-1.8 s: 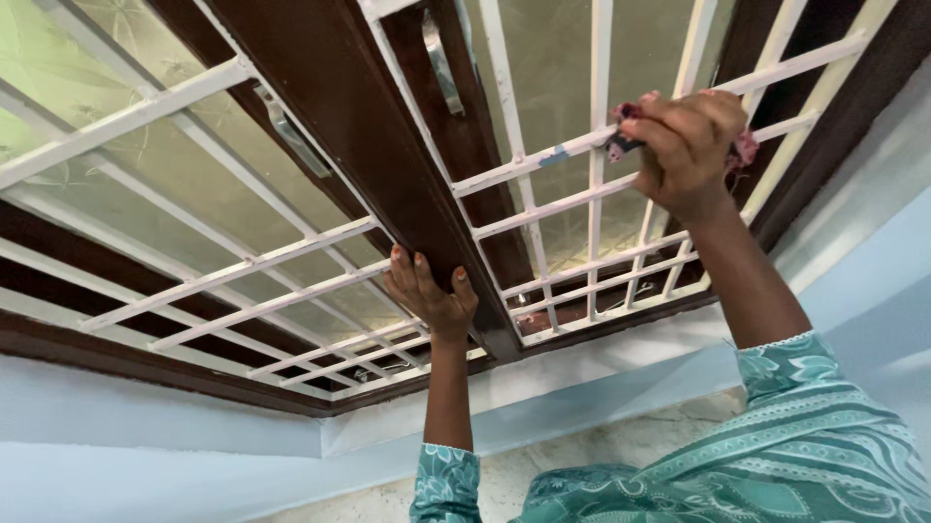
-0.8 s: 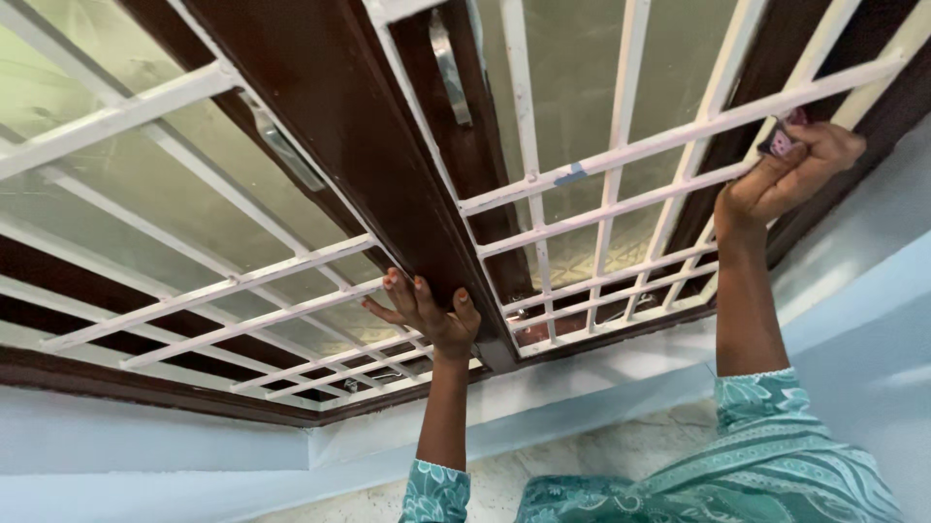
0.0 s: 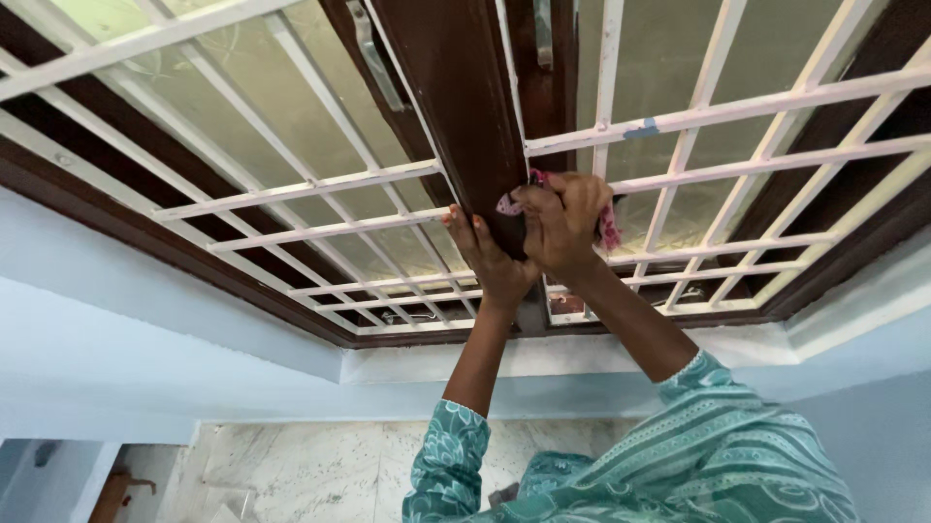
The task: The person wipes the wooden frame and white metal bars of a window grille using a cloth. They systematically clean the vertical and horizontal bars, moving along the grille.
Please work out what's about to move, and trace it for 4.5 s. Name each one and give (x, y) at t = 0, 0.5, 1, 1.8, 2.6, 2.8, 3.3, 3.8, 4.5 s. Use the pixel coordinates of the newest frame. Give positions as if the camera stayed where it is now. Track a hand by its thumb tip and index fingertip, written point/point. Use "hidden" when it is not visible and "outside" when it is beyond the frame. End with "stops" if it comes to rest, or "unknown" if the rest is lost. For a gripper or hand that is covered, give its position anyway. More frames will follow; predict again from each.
pink and black patterned cloth: (560, 203) (696, 134) outside (767, 172) (596, 259) (688, 214) (675, 245) (735, 230) (822, 211)
left hand: (528, 233)/(476, 220) (541, 233)/(468, 228) (537, 232)/(470, 229) (541, 239)/(477, 235) (531, 253)/(486, 241) (539, 266)/(497, 256) (544, 275)/(501, 264) stops
right hand: (521, 212)/(520, 201) (654, 132)/(649, 122) outside (778, 182)/(769, 173) (586, 284)/(586, 268) (673, 236)/(675, 230) (681, 263)/(686, 260) (731, 248)/(732, 239) (822, 220)/(847, 211)

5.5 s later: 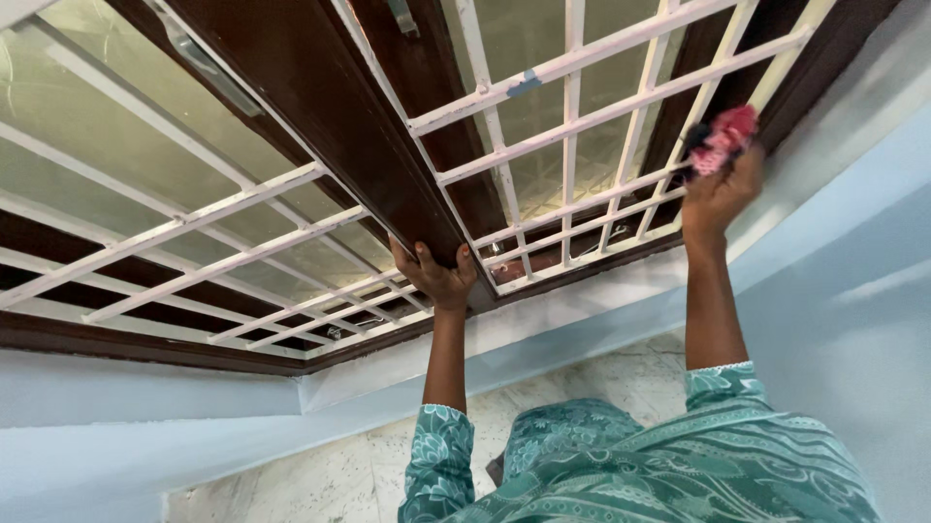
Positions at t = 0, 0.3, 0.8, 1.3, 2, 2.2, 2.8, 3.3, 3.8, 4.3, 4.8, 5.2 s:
pink and black patterned cloth: (720, 142) (698, 149) (518, 232) (599, 230) (773, 111) (710, 206) (568, 281) (490, 304) (432, 211) (430, 125) outside (794, 32)
left hand: (464, 247)/(419, 247) (466, 247)/(419, 248) (466, 251)/(420, 252) (467, 249)/(420, 248) (461, 247)/(417, 248) (463, 249)/(418, 249) (470, 242)/(423, 245) (465, 245)/(417, 246) (437, 248)/(395, 241) (445, 249)/(405, 240) (442, 252)/(401, 244) (448, 249)/(408, 239)
right hand: (725, 146)/(720, 132) (717, 170)/(712, 152) (530, 245)/(521, 244) (591, 244)/(581, 233) (769, 127)/(776, 105) (714, 219)/(714, 201) (579, 273)/(580, 268) (492, 295)/(496, 288) (448, 222)/(442, 212) (456, 119)/(435, 109) outside (797, 16)/(807, 16)

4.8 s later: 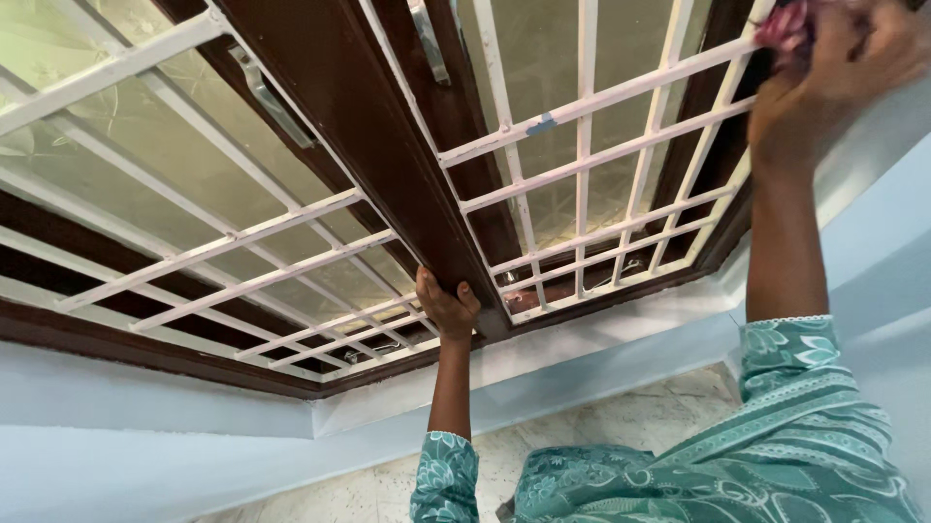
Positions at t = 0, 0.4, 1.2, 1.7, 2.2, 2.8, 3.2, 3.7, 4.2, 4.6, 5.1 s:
pink and black patterned cloth: (797, 28) (805, 96) (488, 203) (492, 262) (494, 293) (412, 136) (478, 228) (517, 319) (463, 258) (491, 147) (850, 62)
left hand: (463, 282)/(425, 272) (469, 279)/(432, 267) (467, 280)/(428, 270) (458, 275)/(428, 263) (438, 272)/(433, 257) (435, 274)/(428, 260) (436, 277)/(429, 263) (437, 275)/(430, 260) (444, 277)/(432, 258) stops
right hand: (785, 52)/(807, 22) (807, 82)/(816, 83) (481, 222)/(472, 207) (492, 276)/(477, 268) (497, 294)/(484, 288) (459, 147)/(431, 120) (486, 244)/(465, 217) (522, 323)/(504, 315) (488, 252)/(473, 248) (522, 147)/(496, 130) (876, 80)/(859, 52)

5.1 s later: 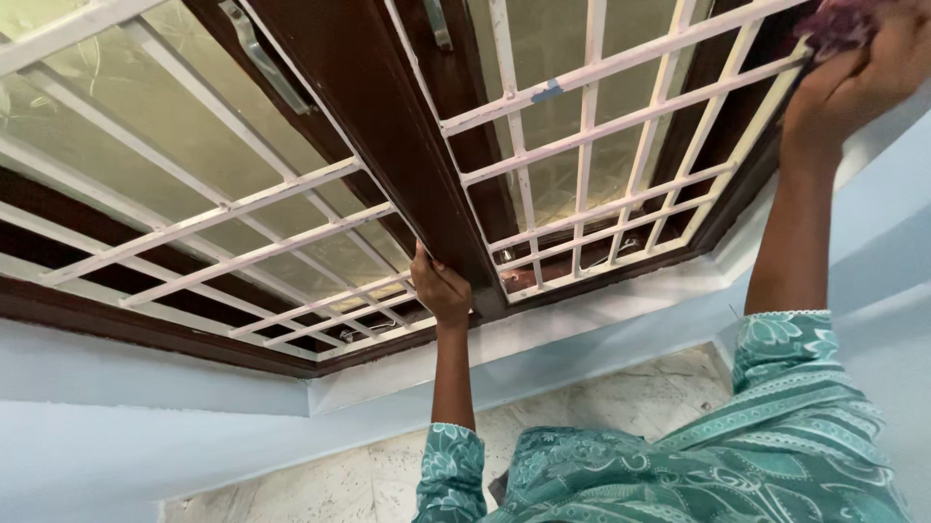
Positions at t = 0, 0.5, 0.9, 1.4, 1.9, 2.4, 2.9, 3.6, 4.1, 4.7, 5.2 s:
pink and black patterned cloth: (841, 26) (606, 140) (468, 227) (524, 252) (536, 245) (591, 213) (687, 159) (754, 166) (696, 212) (673, 204) (524, 278)
left hand: (436, 261)/(420, 242) (428, 266)/(428, 258) (428, 266)/(429, 258) (427, 264)/(429, 258) (427, 267)/(428, 260) (429, 271)/(430, 265) stops
right hand: (866, 45)/(850, 15) (614, 131)/(616, 136) (473, 233)/(467, 235) (521, 258)/(517, 260) (558, 240)/(541, 230) (608, 211)/(596, 195) (702, 168)/(713, 146) (774, 158)/(784, 141) (719, 199)/(724, 199) (681, 221)/(670, 207) (520, 288)/(512, 279)

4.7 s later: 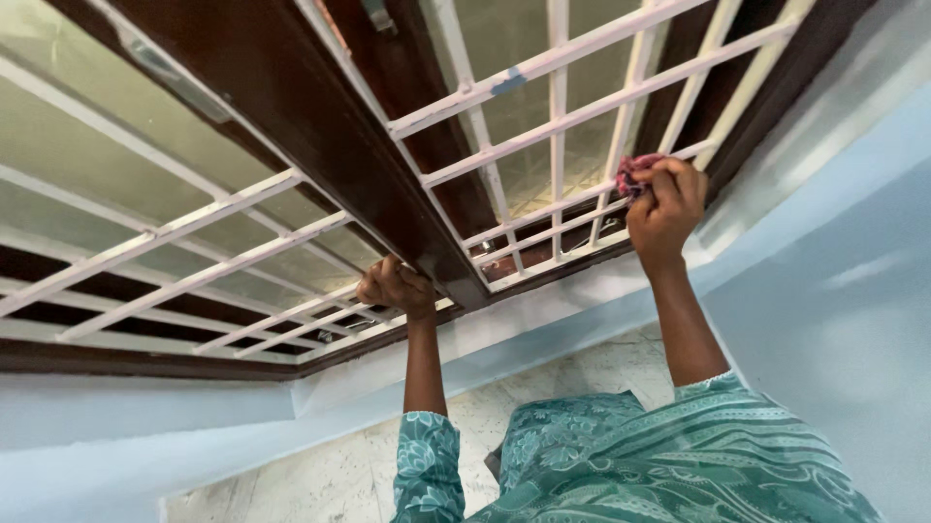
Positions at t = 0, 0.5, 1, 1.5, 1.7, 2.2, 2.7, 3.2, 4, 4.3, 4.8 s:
pink and black patterned cloth: (640, 173) (495, 258) (665, 186) (860, 8) (821, 35) (654, 237) (547, 282) (480, 298) (452, 153) (433, 226) (482, 285)
right hand: (649, 190)/(637, 176) (492, 269)/(483, 261) (670, 200)/(660, 184) (899, 13)/outside (806, 51)/(817, 19) (669, 235)/(669, 220) (559, 279)/(556, 269) (490, 290)/(486, 280) (357, 161)/(353, 139) (426, 251)/(428, 224) (497, 297)/(482, 287)

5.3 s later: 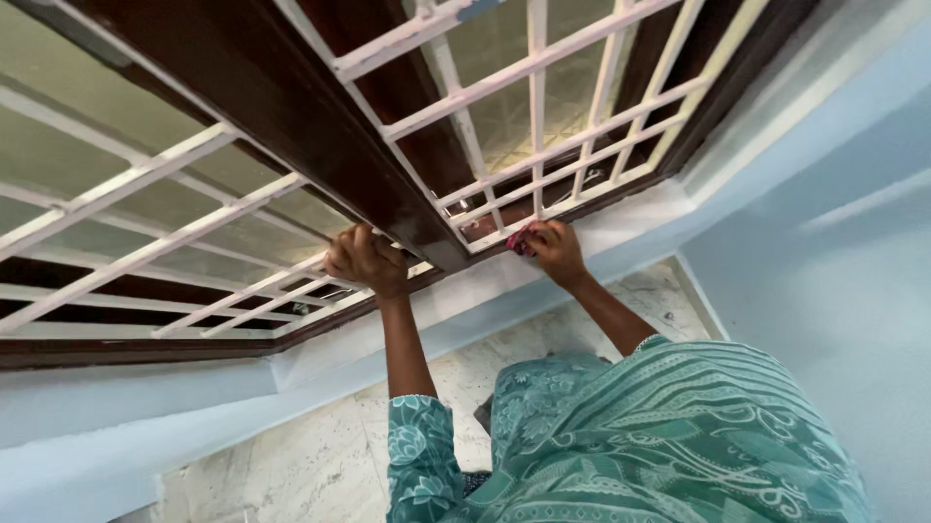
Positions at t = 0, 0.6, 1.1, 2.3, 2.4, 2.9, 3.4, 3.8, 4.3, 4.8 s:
pink and black patterned cloth: (524, 240) (670, 130) (516, 221) (631, 154) (624, 164) (467, 226) (434, 133) outside outside (411, 28)
left hand: (376, 228)/(375, 221) (370, 240)/(366, 232) (374, 249)/(369, 240) (371, 247)/(365, 237) (371, 246)/(364, 237) (367, 248)/(361, 240) (367, 247)/(363, 238) (351, 248)/(351, 240) (357, 244)/(351, 233) (354, 242)/(346, 230)
right hand: (534, 243)/(526, 235) (690, 143)/(685, 117) (528, 229)/(520, 229) (659, 154)/(647, 150) (626, 169)/(620, 170) (448, 251)/(443, 254) (444, 141)/(432, 133) outside outside (437, 16)/(416, 17)

